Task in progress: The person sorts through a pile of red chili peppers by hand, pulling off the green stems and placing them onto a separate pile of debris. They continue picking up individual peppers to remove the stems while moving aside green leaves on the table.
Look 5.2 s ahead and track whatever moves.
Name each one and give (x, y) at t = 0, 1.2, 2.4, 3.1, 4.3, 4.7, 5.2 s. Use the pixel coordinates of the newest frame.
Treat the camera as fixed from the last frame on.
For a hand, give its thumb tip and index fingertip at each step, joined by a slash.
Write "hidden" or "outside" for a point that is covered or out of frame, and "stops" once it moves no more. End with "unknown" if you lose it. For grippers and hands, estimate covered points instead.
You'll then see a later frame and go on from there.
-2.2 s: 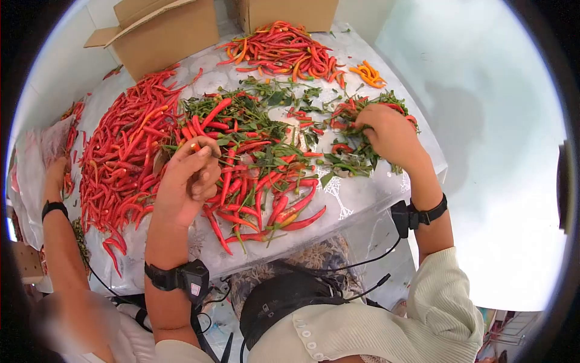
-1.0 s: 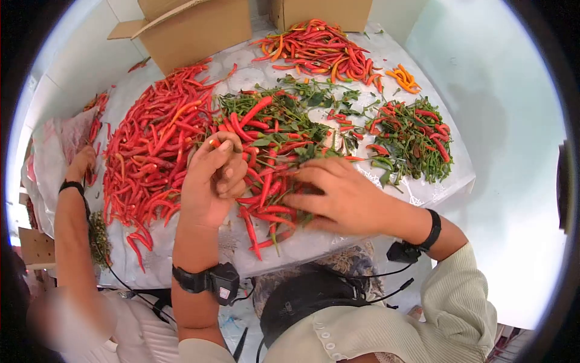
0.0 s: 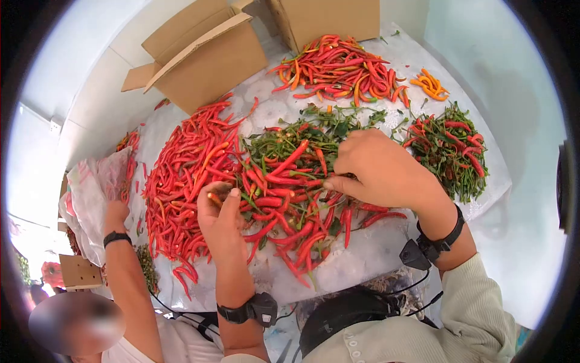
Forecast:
bunch of destemmed red chilies: (216, 200) (262, 211) (263, 215) (263, 213) (269, 215) (264, 215) (257, 208)
red chili pepper: (314, 184) (299, 198) (295, 206) (287, 210) (296, 205) (279, 201) (286, 173)
left hand: (230, 189)/(223, 183) (285, 211)/(282, 194) (288, 217)/(283, 203) (283, 217)/(282, 201) (284, 213)/(277, 210) (278, 209)/(271, 207) (271, 201)/(269, 199)
right hand: (341, 183)/(349, 175) (301, 212)/(291, 196) (292, 216)/(302, 209) (289, 205)/(299, 214) (296, 215)/(300, 205) (293, 210)/(303, 203) (290, 208)/(300, 199)

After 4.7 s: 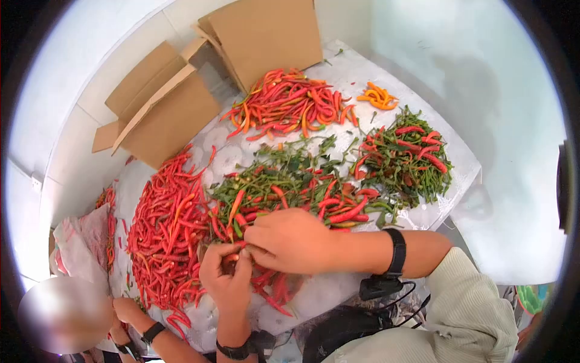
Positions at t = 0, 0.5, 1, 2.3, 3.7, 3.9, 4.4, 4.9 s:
bunch of destemmed red chilies: (231, 259) (224, 253) (235, 252) (246, 258) (231, 257) (222, 261) (224, 258) (233, 259)
red chili pepper: (241, 244) (243, 218) hidden hidden hidden hidden hidden hidden
red chili pepper: hidden hidden hidden hidden hidden (303, 215) (247, 265) (248, 271)
left hand: (243, 251)/(236, 250) (235, 245)/(233, 243) (225, 257)/(233, 242) (253, 256)/(253, 245) (236, 254)/(241, 252) (232, 254)/(233, 259) (229, 239)/(246, 237) (248, 246)/(257, 246)
right hand: (255, 251)/(261, 243) (251, 249)/(258, 240) (252, 248)/(252, 243) (266, 258)/(258, 246) (369, 155)/(364, 150) (322, 210)/(322, 200) (250, 247)/(248, 239) (257, 243)/(259, 237)

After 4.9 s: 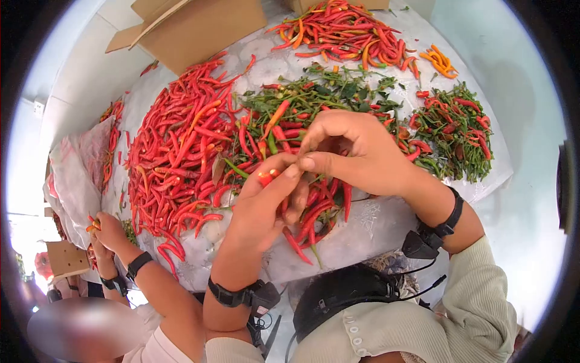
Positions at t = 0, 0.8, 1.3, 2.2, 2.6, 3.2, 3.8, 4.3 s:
bunch of destemmed red chilies: (267, 179) (255, 173) (247, 173) (262, 175) (230, 175) (231, 177) (269, 189) (273, 185)
red chili pepper: (286, 198) (274, 196) (281, 182) hidden hidden hidden hidden hidden
curved red chili pepper: hidden (326, 149) (326, 149) (299, 191) (273, 158) (266, 161) (296, 201) (289, 203)
left hand: (293, 165)/(304, 168) (275, 156)/(286, 156) (262, 152)/(272, 151) (292, 167)/(289, 160) (252, 157)/(252, 145) (250, 166)/(253, 143) (289, 193)/(294, 172) (295, 181)/(298, 165)
right hand: (309, 162)/(312, 156) (376, 87)/(380, 81) (412, 125)/(415, 112) (294, 160)/(300, 151) (292, 156)/(296, 156) (288, 198)/(292, 173) (303, 176)/(307, 180) (299, 173)/(309, 168)

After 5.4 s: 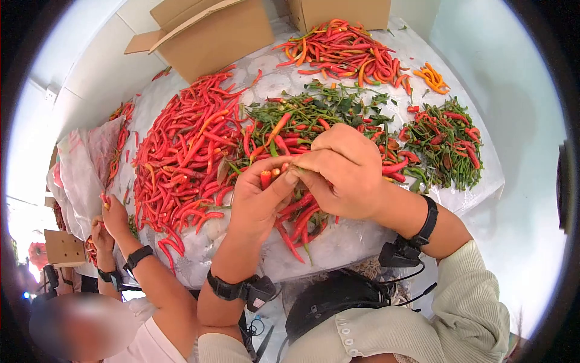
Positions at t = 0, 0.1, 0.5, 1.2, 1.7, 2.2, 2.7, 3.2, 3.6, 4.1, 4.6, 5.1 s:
bunch of destemmed red chilies: (270, 178) (270, 177) (272, 176) (244, 168) (252, 167) (266, 173) (266, 172) (251, 167) (247, 167) (253, 169) (263, 168) (263, 170)
red chili pepper: hidden hidden hidden (332, 171) (318, 149) (294, 191) (292, 195) (391, 122) hidden hidden hidden hidden
red chili pepper: hidden hidden hidden hidden hidden hidden hidden hidden hidden (368, 158) (363, 160) (318, 172)
left hand: (290, 174)/(291, 159) (289, 173)/(291, 158) (283, 175)/(286, 162) (256, 156)/(263, 156) (265, 157)/(277, 162) (287, 168)/(291, 161) (288, 167)/(291, 162) (264, 160)/(274, 158) (258, 152)/(272, 152) (263, 157)/(279, 161) (279, 164)/(287, 164) (278, 162)/(288, 158)
right hand: (302, 169)/(307, 164) (304, 169)/(307, 164) (325, 129)/(323, 132) (342, 169)/(337, 160) (327, 121)/(323, 115) (298, 154)/(302, 155) (302, 157)/(305, 152) (405, 104)/(404, 94) (449, 115)/(444, 104) (364, 149)/(360, 138) (367, 167)/(362, 158) (330, 139)/(329, 136)

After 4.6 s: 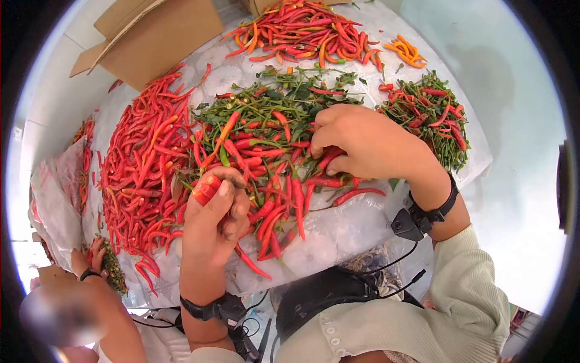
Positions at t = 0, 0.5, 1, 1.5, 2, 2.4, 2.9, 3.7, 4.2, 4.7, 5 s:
bunch of destemmed red chilies: (207, 189) (207, 190) (215, 197) (219, 200) (221, 196) (218, 191) (195, 189) (176, 190) (191, 188) (206, 194) (217, 199)
red chili pepper: (328, 157) (266, 190) (245, 214) (243, 224) (243, 223) (242, 205) (235, 188) hidden hidden hidden hidden
long red chili pepper: hidden hidden hidden hidden hidden hidden hidden (284, 218) (278, 206) (217, 222) (225, 233)
left hand: (223, 182)/(235, 179) (223, 179)/(234, 172) (231, 187)/(240, 178) (244, 198)/(250, 183) (243, 198)/(249, 182) (232, 186)/(237, 173) (208, 175)/(212, 165) (181, 177)/(190, 166) (204, 176)/(212, 174) (219, 183)/(236, 173) (231, 197)/(246, 181)
right hand: (334, 164)/(327, 155) (275, 148)/(275, 142) (243, 175)/(241, 166) (249, 174)/(254, 177) (261, 149)/(259, 160) (251, 184)/(249, 175) (251, 207)/(261, 200) (399, 104)/(395, 95) (290, 181)/(300, 167) (254, 161)/(246, 152) (261, 178)/(251, 168)

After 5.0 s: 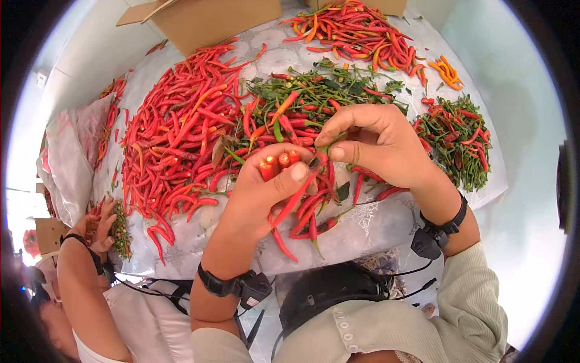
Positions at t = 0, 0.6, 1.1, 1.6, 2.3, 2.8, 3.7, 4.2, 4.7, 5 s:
bunch of destemmed red chilies: (277, 165) (279, 162) (275, 163) (284, 171) (283, 164) (267, 158) (269, 158) (278, 166) (279, 171) (277, 175)
long red chili pepper: (295, 194) (287, 206) (273, 214) hidden hidden hidden hidden hidden hidden hidden
red chili pepper: hidden hidden hidden hidden hidden (390, 159) (387, 133) (300, 165) (301, 169) (300, 175)
left hand: (298, 164)/(306, 155) (312, 166)/(306, 150) (307, 165)/(304, 152) (317, 172)/(312, 166) (313, 162)/(311, 158) (284, 148)/(293, 154) (294, 161)/(299, 150) (312, 169)/(309, 152) (310, 180)/(309, 153) (309, 189)/(313, 162)
right hand: (331, 151)/(321, 141) (338, 151)/(338, 146) (333, 158)/(331, 152) (319, 162)/(323, 159) (332, 142)/(338, 140) (475, 128)/(477, 120) (408, 133)/(405, 120) (326, 174)/(323, 156) (331, 161)/(331, 161) (333, 151)/(326, 163)

